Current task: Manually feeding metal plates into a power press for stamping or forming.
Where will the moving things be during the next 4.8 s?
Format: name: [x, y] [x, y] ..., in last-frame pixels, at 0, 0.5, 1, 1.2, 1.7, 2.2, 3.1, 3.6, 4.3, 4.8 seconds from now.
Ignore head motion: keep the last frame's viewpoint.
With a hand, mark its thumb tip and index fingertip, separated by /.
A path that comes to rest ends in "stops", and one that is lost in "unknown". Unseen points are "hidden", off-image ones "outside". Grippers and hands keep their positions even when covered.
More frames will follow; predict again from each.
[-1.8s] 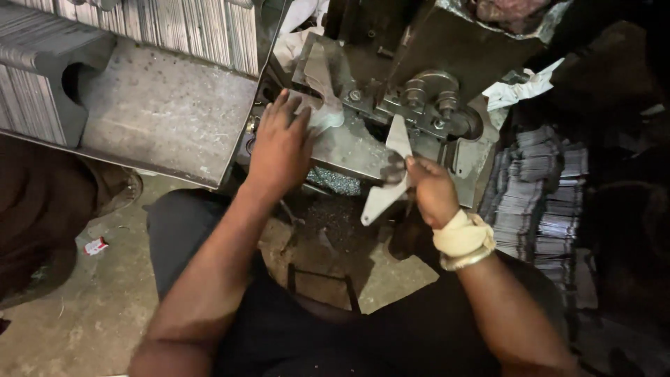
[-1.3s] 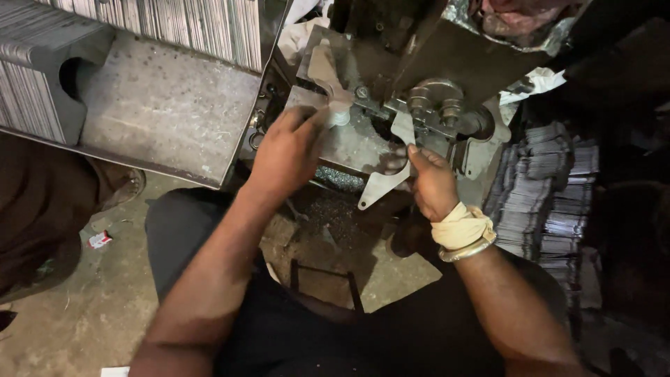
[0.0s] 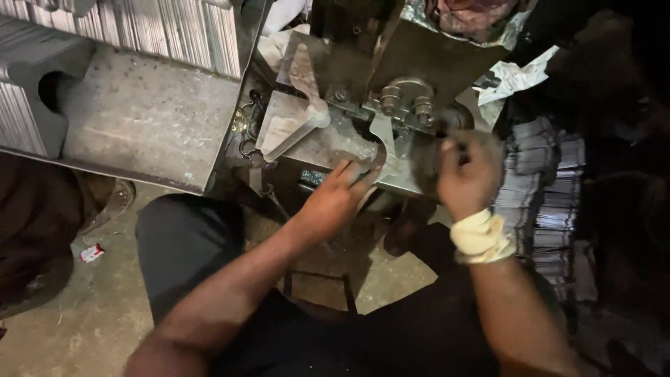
V-shaped flat metal plate: [388, 157] [376, 174] [386, 157] [387, 155] [385, 159] [479, 130] [474, 125] [474, 125] [474, 125] hidden
V-shaped flat metal plate: [316, 110] [316, 110] [316, 110] [316, 110] [371, 154] [389, 157] [378, 172] [390, 157] [384, 154] [483, 125]
V-shaped flat metal plate: hidden hidden hidden hidden [311, 108] [311, 108] [311, 108] [311, 108] [371, 155] [389, 155]
left hand: [365, 194]/[377, 166] [362, 203]/[365, 175] [293, 132]/[289, 108] [290, 129]/[292, 107] [337, 195]/[349, 171] [366, 194]/[377, 165] [365, 202]/[372, 173] [294, 134]/[288, 109] [340, 190]/[349, 171] [362, 192]/[376, 164]
right hand: [449, 142]/[452, 134] [387, 192]/[378, 172] [391, 137]/[385, 150] [390, 135]/[381, 145] [395, 149]/[388, 152] [487, 121]/[488, 117] [389, 189]/[381, 172] [391, 140]/[383, 145] [392, 146]/[386, 151] [493, 118]/[492, 115]

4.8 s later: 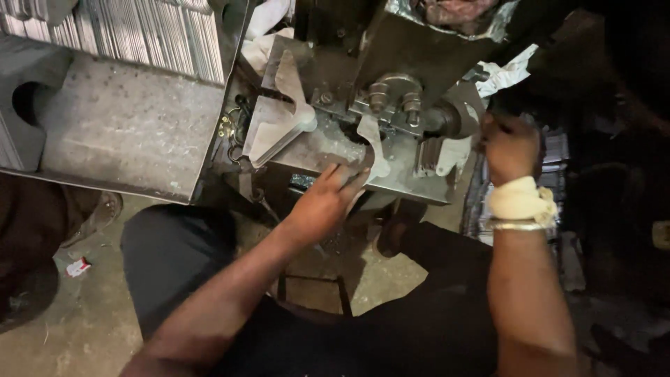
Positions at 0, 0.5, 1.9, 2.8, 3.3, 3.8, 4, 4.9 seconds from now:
V-shaped flat metal plate: [379, 160] [381, 160] [378, 155] [465, 127] [465, 120] stops
V-shaped flat metal plate: [303, 113] [303, 113] [310, 113] [382, 154] [379, 157] [384, 171] [380, 153] [401, 173]
V-shaped flat metal plate: hidden hidden hidden [304, 105] [304, 105] [304, 105] [304, 105] [371, 162]
left hand: [353, 198]/[366, 168] [353, 198]/[370, 169] [297, 148]/[301, 126] [356, 194]/[369, 164] [360, 197]/[370, 170] [300, 140]/[292, 110] [285, 130]/[282, 109] [349, 192]/[356, 170]
right hand: [483, 121]/[483, 117] [424, 160]/[421, 144] [380, 138]/[371, 143] [474, 112]/[477, 110] [390, 177]/[382, 151] [385, 165]/[380, 171] [385, 137]/[376, 143] [410, 162]/[408, 160]

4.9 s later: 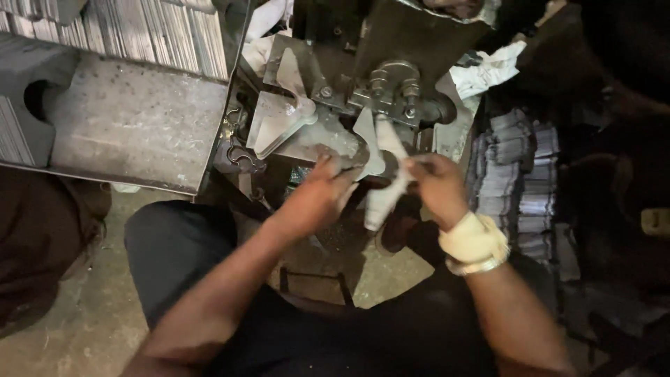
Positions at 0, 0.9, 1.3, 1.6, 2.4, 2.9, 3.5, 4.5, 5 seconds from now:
V-shaped flat metal plate: [402, 171] [474, 123] [474, 123] [474, 123] [474, 123] hidden hidden hidden hidden
V-shaped flat metal plate: [373, 160] [391, 157] [375, 171] [391, 171] [382, 158] [484, 134] [473, 116] stops
V-shaped flat metal plate: [304, 107] [304, 107] [304, 107] [304, 107] [366, 153] [387, 153] [388, 152] [384, 152] [384, 147]
left hand: [352, 190]/[359, 168] [363, 193]/[377, 165] [364, 203]/[371, 169] [298, 138]/[290, 106] [337, 187]/[349, 164] [357, 189]/[376, 162] [359, 189]/[376, 161] [291, 132]/[289, 111] [287, 132]/[291, 109]
right hand: [411, 161]/[408, 159] [429, 154]/[431, 141] [382, 192]/[379, 176] [391, 163]/[382, 170] [387, 146]/[380, 153] [493, 128]/[491, 125] [462, 142]/[468, 132] [383, 135]/[376, 141] [384, 136]/[377, 142]

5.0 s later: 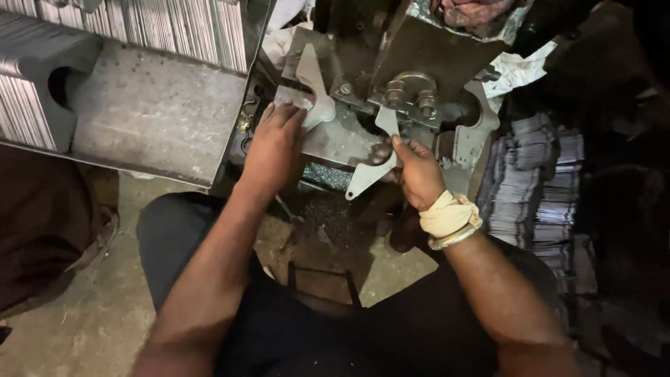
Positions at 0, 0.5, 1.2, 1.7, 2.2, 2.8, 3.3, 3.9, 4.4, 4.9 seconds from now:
V-shaped flat metal plate: [396, 153] [479, 163] [482, 139] [485, 120] [485, 120] [485, 120] hidden hidden hidden hidden
V-shaped flat metal plate: [322, 105] [394, 163] [399, 158] [378, 194] [396, 155] [394, 163] [493, 126] [481, 116] stops
V-shaped flat metal plate: hidden [324, 108] [324, 108] [324, 108] [324, 108] [383, 157] [395, 155] [393, 154] [397, 174] [393, 153]
left hand: [297, 134]/[303, 111] [358, 192]/[379, 170] [370, 194]/[385, 165] [355, 198]/[361, 152] [306, 131]/[303, 112] [348, 192]/[358, 170] [366, 193]/[382, 161] [366, 192]/[381, 165] [325, 147]/[325, 116] [299, 130]/[302, 110]
right hand: [396, 141]/[389, 147] [480, 156]/[476, 155] [484, 125]/[488, 119] [391, 197]/[384, 187] [400, 139]/[391, 146] [403, 155]/[399, 158] [501, 117]/[501, 115] [413, 169]/[407, 145] [393, 175]/[390, 174] [395, 135]/[384, 142]

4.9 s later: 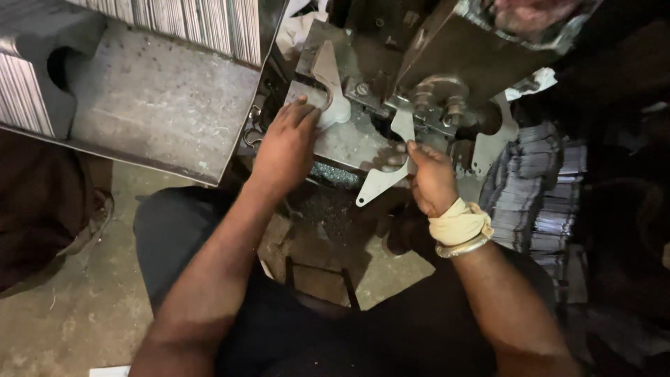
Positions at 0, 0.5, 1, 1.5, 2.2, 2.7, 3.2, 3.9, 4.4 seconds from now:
V-shaped flat metal plate: [408, 159] [410, 163] [518, 133] [516, 131] [516, 131] [516, 131] [516, 131] hidden hidden
V-shaped flat metal plate: [338, 105] [397, 165] [416, 161] [419, 165] [420, 175] [410, 158] [428, 179] [509, 140] [522, 132]
V-shaped flat metal plate: hidden [341, 107] [341, 107] [341, 107] [341, 107] [341, 107] [408, 167] [418, 165] [418, 164]
left hand: [313, 131]/[318, 109] [368, 198]/[384, 175] [381, 202]/[402, 175] [389, 201]/[406, 172] [327, 139]/[322, 110] [316, 133]/[322, 112] [370, 198]/[392, 175] [386, 200]/[406, 173] [389, 205]/[406, 180]
right hand: [412, 141]/[400, 147] [421, 154]/[416, 155] [530, 122]/[532, 120] [465, 164]/[464, 147] [419, 160]/[406, 167] [412, 141]/[403, 147] [432, 170]/[430, 168] [517, 117]/[522, 117] [410, 192]/[406, 164]

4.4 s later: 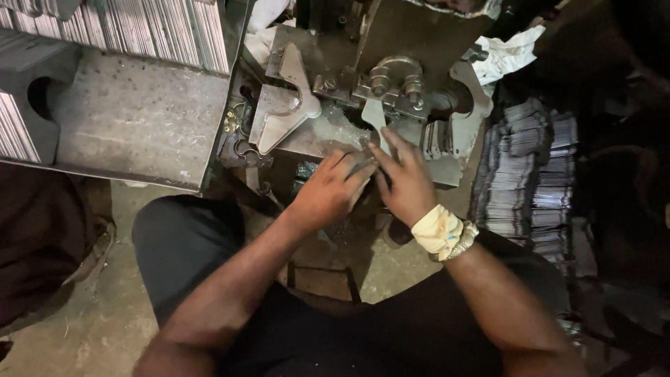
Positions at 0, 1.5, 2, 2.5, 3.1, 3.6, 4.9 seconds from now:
V-shaped flat metal plate: [383, 147] [425, 157] [493, 131] [479, 108] [478, 99] stops
V-shaped flat metal plate: [308, 104] [364, 137] [382, 147] [382, 143] [381, 148] [382, 152] [385, 144]
V-shaped flat metal plate: hidden [309, 101] [309, 101] [309, 101] [309, 101] [309, 101] [342, 131]
left hand: [361, 191]/[374, 164] [334, 178]/[352, 151] [351, 185]/[367, 159] [360, 179]/[371, 154] [360, 186]/[370, 160] [292, 128]/[292, 106] [318, 165]/[328, 139]
right hand: [380, 175]/[372, 148] [423, 150]/[421, 150] [499, 126]/[497, 126] [481, 90]/[486, 84] [377, 171]/[369, 146] [383, 138]/[373, 145] [384, 128]/[375, 134]

